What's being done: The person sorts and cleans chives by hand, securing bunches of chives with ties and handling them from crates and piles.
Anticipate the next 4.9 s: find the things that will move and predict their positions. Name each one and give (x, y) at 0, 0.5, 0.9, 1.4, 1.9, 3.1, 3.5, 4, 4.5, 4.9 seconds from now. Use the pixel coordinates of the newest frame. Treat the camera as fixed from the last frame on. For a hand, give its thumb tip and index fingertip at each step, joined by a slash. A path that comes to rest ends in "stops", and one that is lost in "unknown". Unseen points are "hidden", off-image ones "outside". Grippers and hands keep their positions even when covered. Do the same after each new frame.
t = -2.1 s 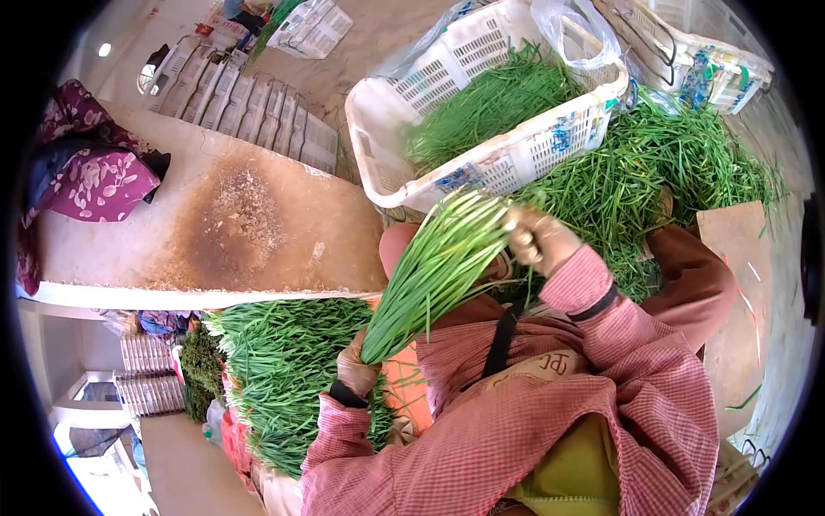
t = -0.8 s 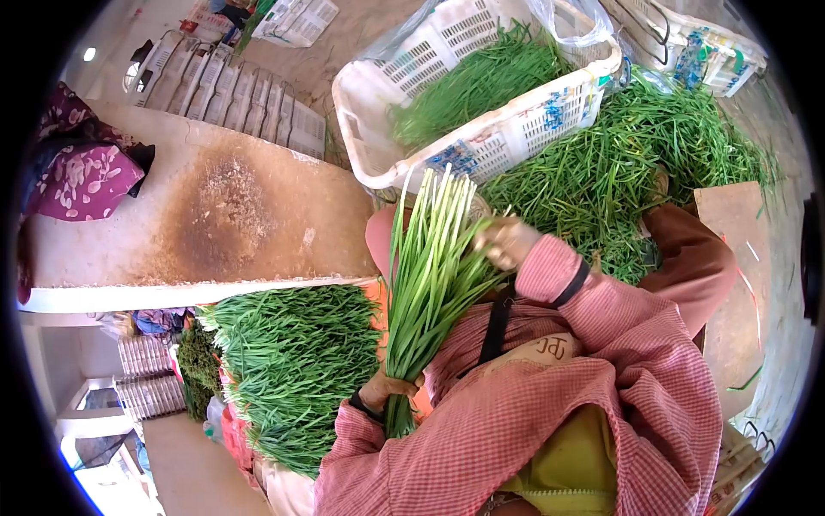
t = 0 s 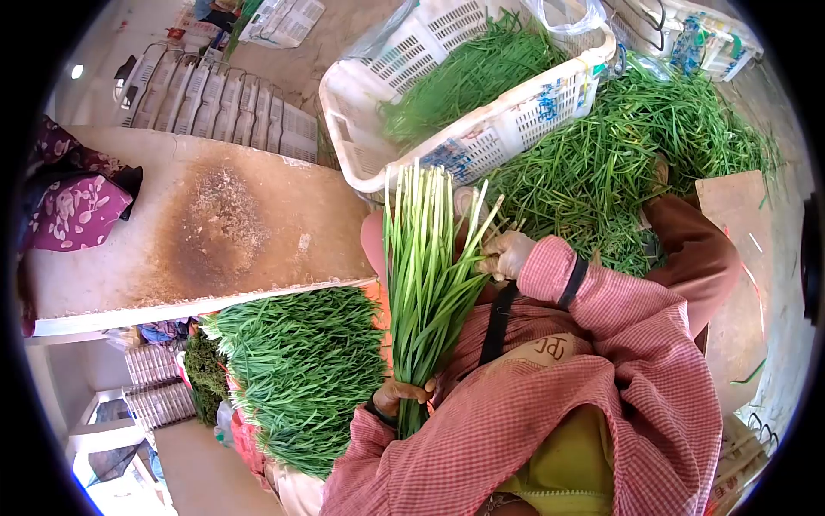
bunch of green chives with pale stems: (425, 286) (432, 283) (431, 280) (435, 280) (397, 260) (506, 289) (500, 291) (499, 295) (498, 287) (504, 279)
left hand: (423, 396)/(431, 381) (427, 394)/(436, 378) (423, 392)/(428, 380) (426, 392)/(433, 373) (373, 359)/(385, 330) (494, 356)/(506, 317) (493, 355)/(497, 324) (496, 352)/(496, 322) (497, 348)/(500, 314) (495, 343)/(501, 311)
right hand: (483, 259)/(486, 252) (499, 211)/(496, 202) (556, 174)/(551, 182) (494, 255)/(497, 256) (622, 232)/(618, 225) (637, 209)/(634, 203) (671, 177)/(662, 178) (557, 263)/(555, 256) (623, 190)/(606, 205) (564, 277)/(569, 274)

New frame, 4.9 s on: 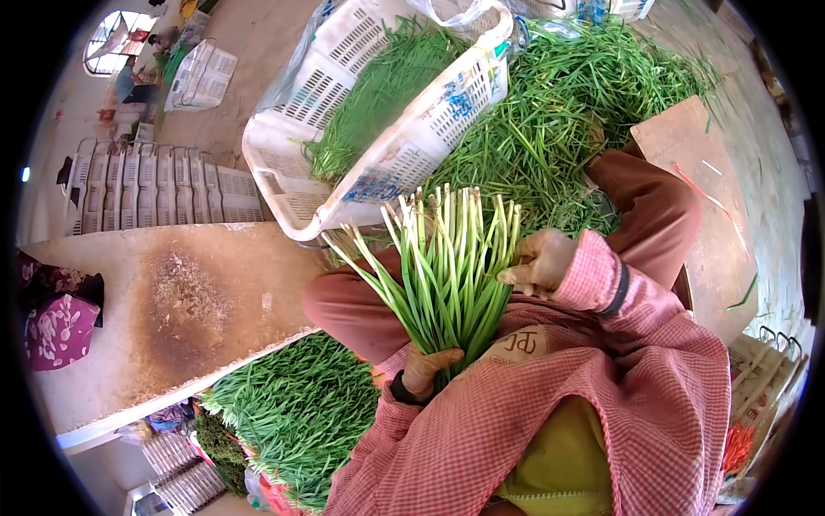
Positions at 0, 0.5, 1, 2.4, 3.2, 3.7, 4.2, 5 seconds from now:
bunch of green chives with pale stems: (451, 292) (449, 300) (446, 302) (462, 293) (455, 300) (450, 296) (439, 295) (444, 275)
left hand: (460, 356)/(457, 323) (462, 353)/(455, 324) (467, 351)/(458, 329) (467, 355)/(463, 321) (458, 361)/(463, 324) (445, 351)/(451, 323) (451, 365)/(455, 322) (423, 264)/(412, 246)
right hand: (503, 277)/(512, 269) (479, 276)/(487, 246) (466, 242)/(454, 216) (478, 104)/(473, 106) (462, 82)/(473, 83) (487, 145)/(476, 148) (453, 231)/(426, 216) (429, 222)/(416, 204)

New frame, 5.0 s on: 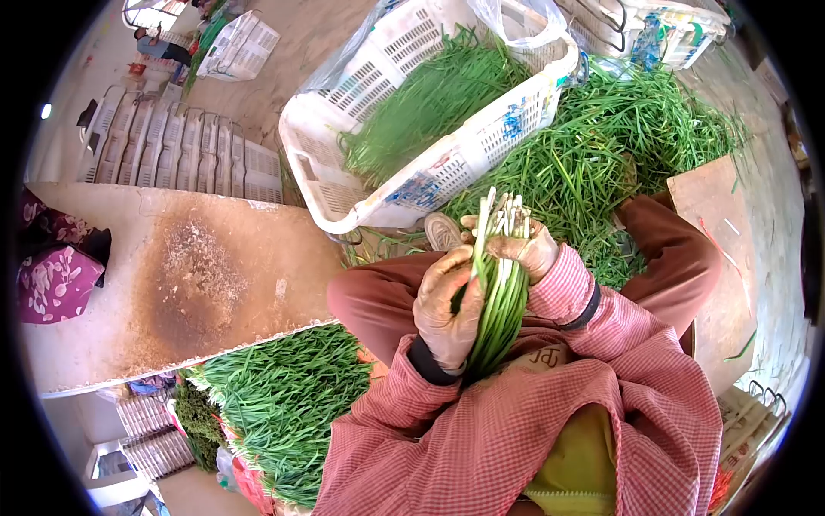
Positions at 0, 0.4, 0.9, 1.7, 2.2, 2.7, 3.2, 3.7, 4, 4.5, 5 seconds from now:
bunch of green chives with pale stems: (498, 297) (491, 322) (469, 309) (350, 195) (332, 155) (244, 367) (392, 280) (385, 296) (377, 290) (393, 275) (388, 278)
left hand: (482, 283)/(475, 264) (493, 292)/(440, 204) (500, 221)/(506, 201) (155, 105)/(160, 108) (163, 96)/(163, 100) (514, 398)/(519, 395) (492, 350)/(493, 347) (486, 347)/(490, 344) (487, 346)/(488, 343) (487, 345)/(488, 345) (492, 343)/(495, 337)
right hand: (490, 241)/(476, 220) (501, 267)/(484, 246) (480, 158)/(459, 107) (526, 299)/(512, 264) (458, 240)/(432, 195) (567, 278)/(572, 273) (519, 264)/(509, 255) (400, 284)/(368, 251) (426, 281)/(427, 271) (516, 207)/(507, 172) (429, 301)/(430, 292)

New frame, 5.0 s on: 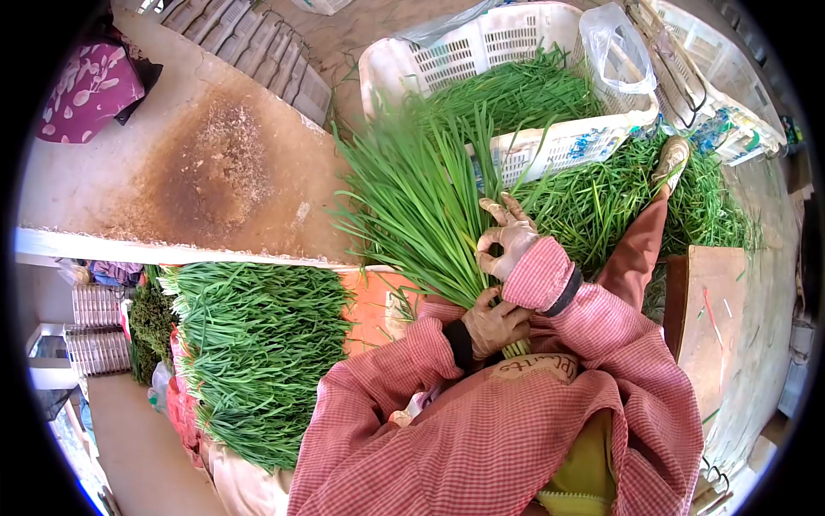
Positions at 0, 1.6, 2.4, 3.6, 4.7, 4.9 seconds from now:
bunch of green chives with pale stems: (441, 232) (463, 223) (450, 185) (446, 286) (535, 298) (505, 279)
left hand: (520, 327)/(526, 321) (515, 323)/(522, 324) (410, 164)/(384, 102) (467, 332)/(469, 296) (539, 349)/(550, 312) (521, 329)/(529, 292)
right hand: (485, 264)/(487, 256) (605, 173)/(605, 165) (467, 233)/(474, 165) (448, 230)/(449, 202) (524, 204)/(528, 182) (610, 160)/(632, 131)

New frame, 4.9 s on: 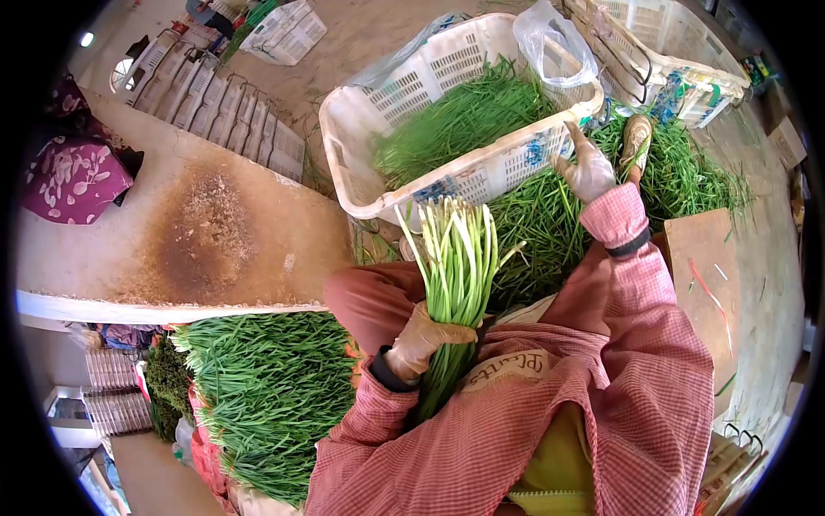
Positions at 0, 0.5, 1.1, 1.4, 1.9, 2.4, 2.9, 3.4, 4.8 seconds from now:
bunch of green chives with pale stems: (454, 297) (510, 302) (512, 279) (520, 290) (512, 265) (730, 285) (721, 254) hidden hidden
white plastic crate with blue markings holding chives: (462, 125) (462, 125) (462, 125) (462, 125) (462, 125) (462, 125) (462, 125) (457, 143) (458, 115)
left hand: (476, 339)/(479, 304) (490, 296)/(464, 224) (516, 332)/(524, 308) (521, 334)/(525, 305) (521, 300)/(522, 283) (664, 356)/(681, 292) (490, 145)/(481, 124) (354, 184)/(347, 177) (356, 150)/(333, 125)
right hand: (547, 161)/(566, 126) (533, 257)/(504, 246) (598, 158)/(589, 158) (514, 236)/(511, 228) (533, 289)/(545, 257) (724, 267)/(720, 253) (706, 296)/(720, 297) (488, 90)/(479, 65) (399, 123)/(381, 108)

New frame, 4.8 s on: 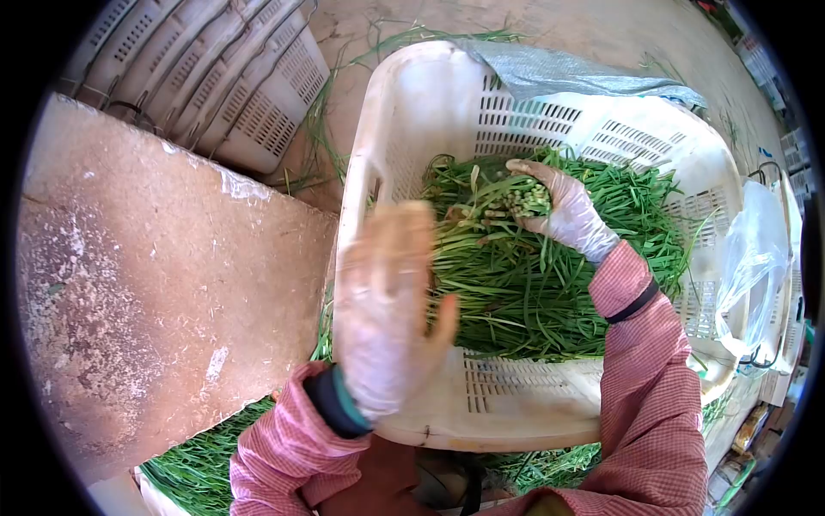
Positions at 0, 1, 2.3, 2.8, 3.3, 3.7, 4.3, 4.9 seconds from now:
bunch of green chives with brownish root ends: (509, 206) (568, 239) hidden hidden outside outside outside outside
left hand: (425, 287)/(405, 200) (559, 205)/(560, 185) unknown
right hand: (524, 220)/(514, 164) (570, 230)/(569, 170) unknown

